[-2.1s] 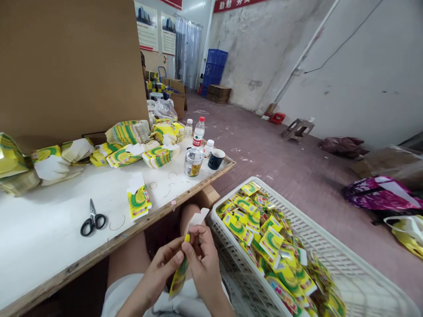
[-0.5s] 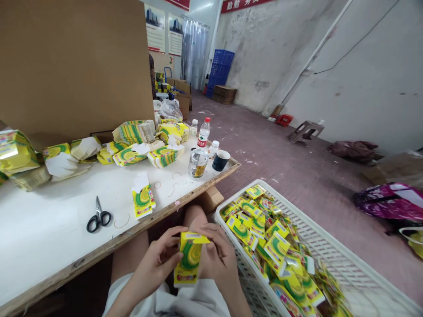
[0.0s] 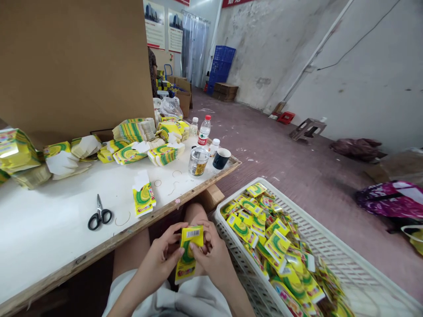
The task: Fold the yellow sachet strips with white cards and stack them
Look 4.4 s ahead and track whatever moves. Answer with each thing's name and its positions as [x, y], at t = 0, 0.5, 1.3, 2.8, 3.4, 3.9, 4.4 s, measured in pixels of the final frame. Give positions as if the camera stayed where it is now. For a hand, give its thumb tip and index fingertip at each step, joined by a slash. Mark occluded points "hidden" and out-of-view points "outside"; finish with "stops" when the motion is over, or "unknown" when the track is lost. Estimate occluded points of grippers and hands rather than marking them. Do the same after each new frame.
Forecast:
yellow and green paper carton: [143, 196] [143, 196] [145, 202] [181, 238] [183, 239] [182, 258] [187, 255]
left hand: [186, 248]/[190, 223] [192, 244]/[194, 224] [145, 209]/[144, 204] [179, 231]/[179, 227] [181, 239]/[175, 217] [182, 254]/[183, 224] [186, 253]/[185, 218]
right hand: [193, 243]/[194, 225] [203, 232]/[202, 228] [211, 226]/[212, 219] [189, 237]/[187, 245] [194, 235]/[198, 223] [194, 240]/[189, 245] [203, 232]/[201, 219]

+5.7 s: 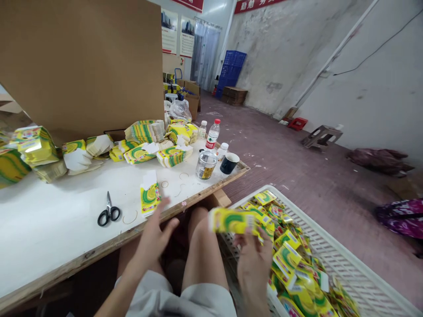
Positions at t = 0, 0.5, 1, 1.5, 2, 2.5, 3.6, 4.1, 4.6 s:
yellow and green paper carton: [149, 195] [152, 200] [200, 246] [196, 245] [192, 242] [198, 253] [197, 255] [203, 245] hidden
left hand: [174, 218]/[170, 200] [148, 206]/[146, 203] [193, 249]/[201, 243] [193, 241]/[199, 239] [193, 241]/[189, 240] [190, 249]/[189, 227] [196, 251]/[197, 228] [192, 238]/[194, 220] [144, 205]/[140, 200]
right hand: [246, 227]/[253, 226] [217, 230]/[215, 226] [201, 241]/[205, 232] [201, 238]/[196, 230] [199, 240]/[197, 256] [206, 243]/[200, 231] [199, 245]/[201, 226] [218, 231]/[221, 228] [225, 232]/[226, 230]

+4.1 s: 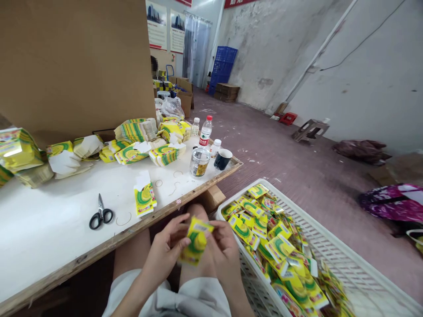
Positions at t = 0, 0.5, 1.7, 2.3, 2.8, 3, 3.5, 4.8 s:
yellow and green paper carton: [144, 196] [140, 197] [191, 238] [191, 257] [190, 250] [190, 252] [190, 255] hidden
yellow and green paper carton: hidden hidden [146, 196] [146, 196] [146, 196] [146, 196] [146, 196] [194, 239]
left hand: [186, 234]/[188, 217] [137, 204]/[134, 200] [191, 242]/[188, 237] [188, 256]/[182, 235] [189, 247]/[188, 226] [190, 249]/[192, 228] [191, 248]/[188, 225] [193, 254]/[199, 250]
right hand: [212, 226]/[215, 223] [219, 227]/[220, 225] [197, 236]/[193, 242] [200, 243]/[195, 232] [210, 230]/[207, 223] [196, 240]/[196, 226] [196, 237]/[195, 227] [198, 239]/[203, 226]

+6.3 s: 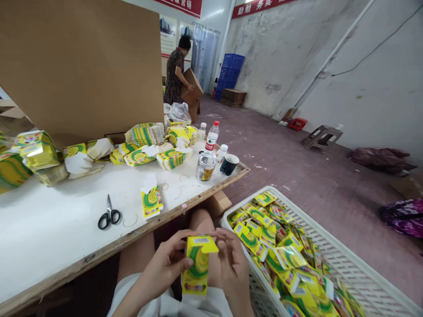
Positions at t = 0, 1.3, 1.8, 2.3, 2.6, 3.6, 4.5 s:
yellow and green paper carton: [198, 263] [301, 222] hidden hidden hidden hidden hidden
yellow and green paper carton: [151, 198] [152, 198] [149, 200] [199, 237] [193, 268] [194, 268] [195, 261]
left hand: [196, 259]/[198, 235] [157, 207]/[142, 194] [145, 205]/[141, 207] [195, 255]/[197, 262] [197, 262]/[209, 250] [194, 265]/[193, 228] [195, 254]/[200, 233]
right hand: [220, 241]/[213, 234] [265, 237]/[274, 239] [220, 233]/[220, 231] [199, 244]/[203, 227] [203, 250]/[205, 241] [207, 248]/[200, 248] [202, 246]/[200, 233]

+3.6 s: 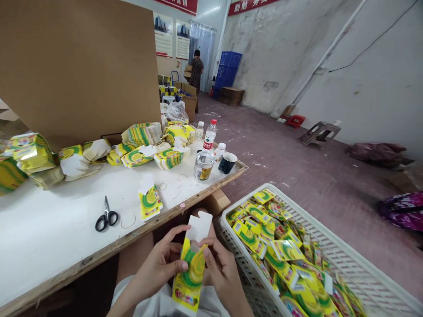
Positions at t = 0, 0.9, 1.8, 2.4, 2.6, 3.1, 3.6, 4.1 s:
yellow and green paper carton: [191, 269] [192, 261] [198, 256] [309, 293] stops
yellow and green paper carton: [149, 200] [149, 200] [149, 200] [149, 199] [150, 199] [179, 223] [197, 258] [198, 247]
left hand: [192, 265]/[191, 228] [193, 254]/[198, 233] [194, 244]/[195, 222] [141, 205]/[137, 200] [146, 205]/[141, 204] [169, 225]/[165, 227] [201, 269]/[211, 255] [196, 247]/[193, 234]
right hand: [205, 248]/[198, 248] [200, 245]/[198, 232] [212, 236]/[212, 228] [223, 236]/[226, 229] [218, 236]/[218, 231] [199, 247]/[202, 228] [200, 254]/[202, 245] [203, 246]/[201, 242]

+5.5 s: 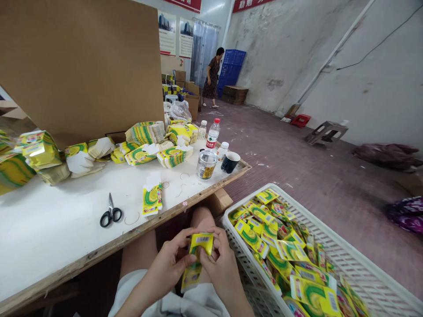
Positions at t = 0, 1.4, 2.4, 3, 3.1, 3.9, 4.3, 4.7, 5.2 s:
yellow and green paper carton: [153, 197] [197, 227] [197, 241] [195, 264] [195, 269] [194, 256] [195, 260] [193, 258] [195, 261]
left hand: [197, 256]/[201, 233] [188, 241]/[189, 245] [194, 243]/[190, 227] [189, 257]/[194, 237] [190, 263]/[191, 247] [188, 253]/[196, 234] [189, 257]/[199, 231] [189, 252]/[196, 227] [194, 251]/[198, 227]
right hand: [202, 248]/[204, 232] [195, 246]/[200, 222] [204, 246]/[200, 242] [207, 250]/[203, 232] [206, 249]/[202, 236] [208, 243]/[209, 230] [201, 251]/[200, 233] [200, 247]/[204, 229] [200, 247]/[200, 228]

